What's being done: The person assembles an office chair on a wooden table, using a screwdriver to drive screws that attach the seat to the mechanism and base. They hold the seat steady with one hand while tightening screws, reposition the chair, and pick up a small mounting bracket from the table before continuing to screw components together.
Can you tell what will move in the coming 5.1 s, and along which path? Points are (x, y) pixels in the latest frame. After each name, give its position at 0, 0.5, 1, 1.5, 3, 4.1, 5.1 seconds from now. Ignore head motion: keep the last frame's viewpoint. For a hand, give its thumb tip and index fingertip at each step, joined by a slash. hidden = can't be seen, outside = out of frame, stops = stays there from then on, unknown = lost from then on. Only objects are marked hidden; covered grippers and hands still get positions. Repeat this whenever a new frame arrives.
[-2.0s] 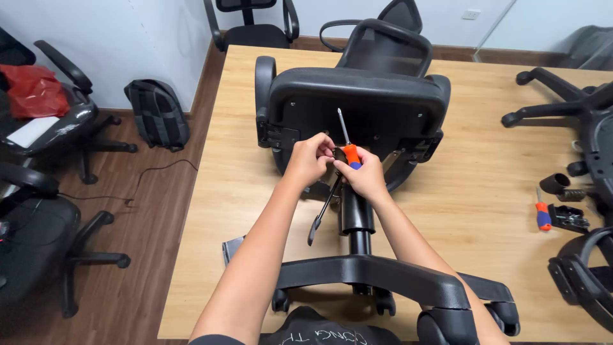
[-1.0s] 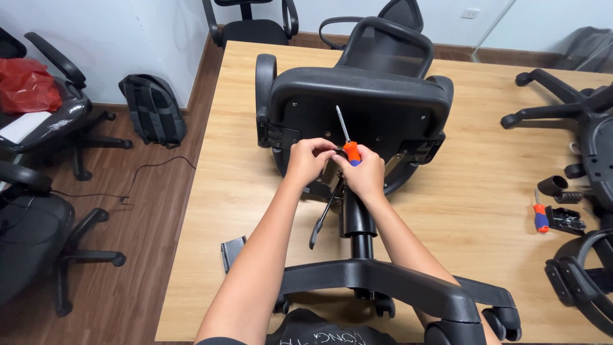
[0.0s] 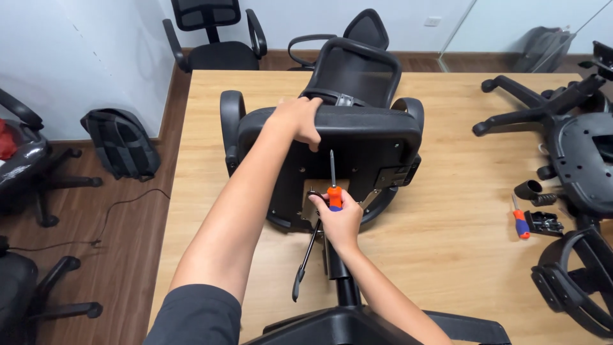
black office chair with armrests and wheeled base, no backrest: (343, 153) (343, 160) (344, 162) (350, 162) stops
orange and blue screwdriver: (334, 195) (336, 195) (329, 194) (320, 195) (315, 197) (312, 244) (308, 242)
left hand: (311, 147)/(318, 102) (320, 150)/(317, 129) (325, 156)/(324, 134) (334, 157)/(334, 135) (324, 163)/(330, 137) (329, 167)/(334, 142) (329, 167)/(336, 139)
right hand: (313, 196)/(325, 200) (314, 193)/(325, 195) (313, 190)/(331, 198) (314, 195)/(325, 189) (316, 195)/(317, 189) (305, 246)/(302, 249) (308, 243)/(298, 245)

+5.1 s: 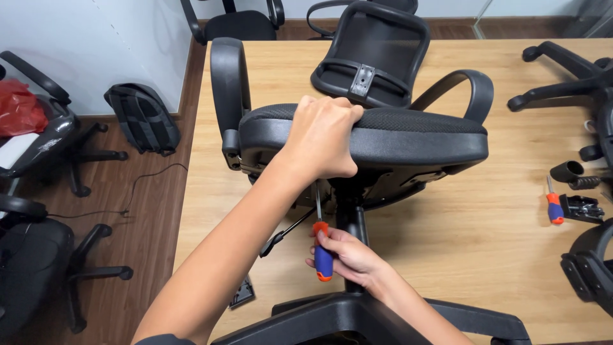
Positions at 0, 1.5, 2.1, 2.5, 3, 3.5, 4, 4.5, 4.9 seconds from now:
left hand: (343, 159)/(350, 128) (352, 163)/(357, 133) (353, 164)/(358, 136) (355, 164)/(361, 136) (356, 161)/(360, 135) (356, 157)/(360, 134) (356, 157)/(361, 135) stops
right hand: (320, 234)/(311, 235) (325, 230)/(316, 230) (329, 231)/(315, 229) (322, 228)/(320, 227) (325, 223)/(321, 223) (335, 211)/(316, 220) (330, 222)/(315, 224) (330, 221)/(314, 226) (327, 222)/(319, 225)

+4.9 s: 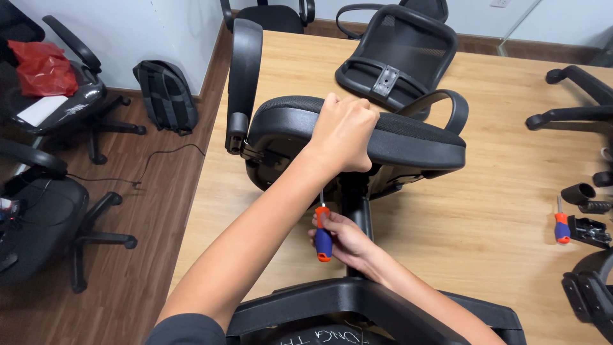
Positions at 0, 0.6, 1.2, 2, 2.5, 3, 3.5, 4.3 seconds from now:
black office chair with armrests and wheeled base, no backrest: (372, 157) (360, 157) (342, 153) (328, 152) (322, 153) (311, 155) (316, 156) (334, 156)
orange and blue screwdriver: (323, 220) (321, 219) (315, 220) (312, 221) (311, 226) (394, 181) (361, 114) (381, 112)
left hand: (356, 153)/(362, 134) (344, 153)/(349, 129) (317, 153)/(323, 122) (301, 156)/(302, 119) (299, 157)/(297, 116) (291, 159)/(289, 120) (291, 162)/(288, 124) (297, 156)/(299, 110)
right hand: (323, 213)/(314, 216) (322, 211)/(309, 214) (312, 213)/(304, 219) (310, 215)/(303, 219) (310, 222)/(304, 225) (368, 193)/(370, 186) (370, 149)/(337, 97) (404, 145)/(400, 107)

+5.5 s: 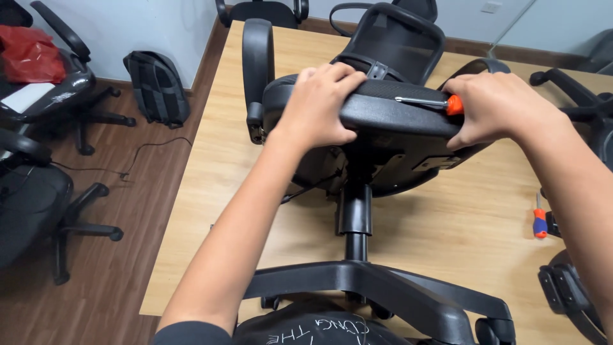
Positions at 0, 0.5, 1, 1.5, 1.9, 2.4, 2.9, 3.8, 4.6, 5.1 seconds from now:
black office chair with armrests and wheeled base, no backrest: (369, 134) (359, 131) (367, 137) (363, 135) (358, 132) (340, 142) (324, 152) (323, 140) stops
orange and blue screwdriver: (451, 104) (453, 108) (446, 116) (446, 106) (431, 104) (402, 109) (382, 121) (283, 197) (299, 200) (301, 194)
left hand: (350, 133)/(363, 78) (294, 134)/(270, 73) (278, 139)/(262, 94) (287, 136)/(266, 89) (296, 124)/(268, 91) (273, 142)/(245, 114) (259, 155)/(234, 125) (245, 173)/(223, 148) (248, 241)/(243, 233) (250, 222)/(249, 217)
right hand: (456, 146)/(454, 100) (456, 149)/(457, 103) (454, 148)/(450, 110) (453, 145)/(440, 94) (441, 137)/(430, 84) (415, 140)/(400, 98) (393, 151)/(380, 108) (292, 202)/(280, 192) (306, 208)/(299, 198) (306, 203)/(299, 193)

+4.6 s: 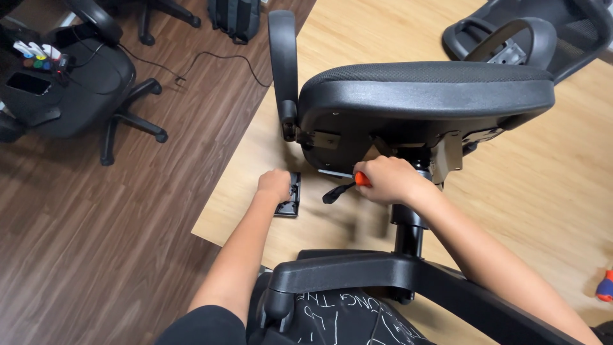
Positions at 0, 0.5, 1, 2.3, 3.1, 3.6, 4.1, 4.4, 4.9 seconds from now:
black office chair with armrests and wheeled base, no backrest: (417, 120) (417, 119) (415, 123) (414, 139) (401, 131) (398, 129) (402, 127) (405, 127) (416, 127)
orange and blue screwdriver: (360, 178) (366, 173) (414, 171) (450, 152) (442, 155) (439, 154) (438, 156) (436, 153) (445, 157)
small black screw: hidden (298, 180) (351, 163) (428, 139) hidden hidden hidden hidden hidden
left hand: (289, 198)/(285, 189) (298, 182)/(298, 176) (348, 173)/(354, 160) (442, 112)/(446, 85) (435, 127)/(435, 75) (444, 127)/(429, 97) (459, 129)/(437, 88) (462, 125)/(438, 99) (466, 115)/(446, 81)
right hand: (366, 189)/(359, 176) (370, 185)/(362, 170) (401, 176)/(388, 161) (430, 144)/(434, 144) (429, 140)/(433, 144) (425, 140)/(431, 138) (423, 141)/(430, 138) (423, 140)/(427, 137) (430, 143)/(433, 141)

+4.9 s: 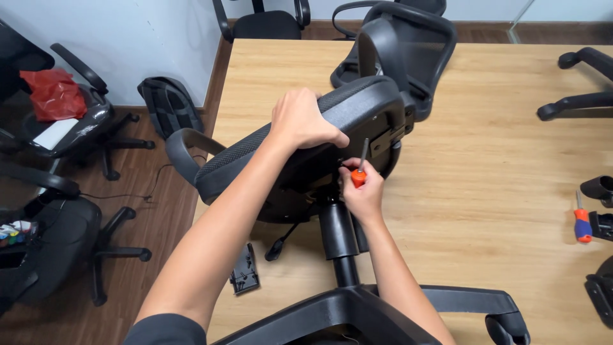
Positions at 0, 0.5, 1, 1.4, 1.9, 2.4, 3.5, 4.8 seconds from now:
black office chair with armrests and wheeled base, no backrest: (311, 163) (347, 158) stops
orange and blue screwdriver: (358, 175) (391, 184) (395, 187) (403, 187) (392, 220) (392, 227) (388, 226) (397, 224)
left hand: (340, 141)/(317, 119) (385, 154)/(374, 109) (404, 156)/(382, 122) stops
right hand: (341, 169)/(343, 166) (378, 173)/(387, 164) (381, 173)/(394, 167) (387, 177)/(394, 169) (388, 214)/(396, 209) (382, 224)/(389, 218) (394, 214)/(387, 208) (403, 213)/(390, 211)

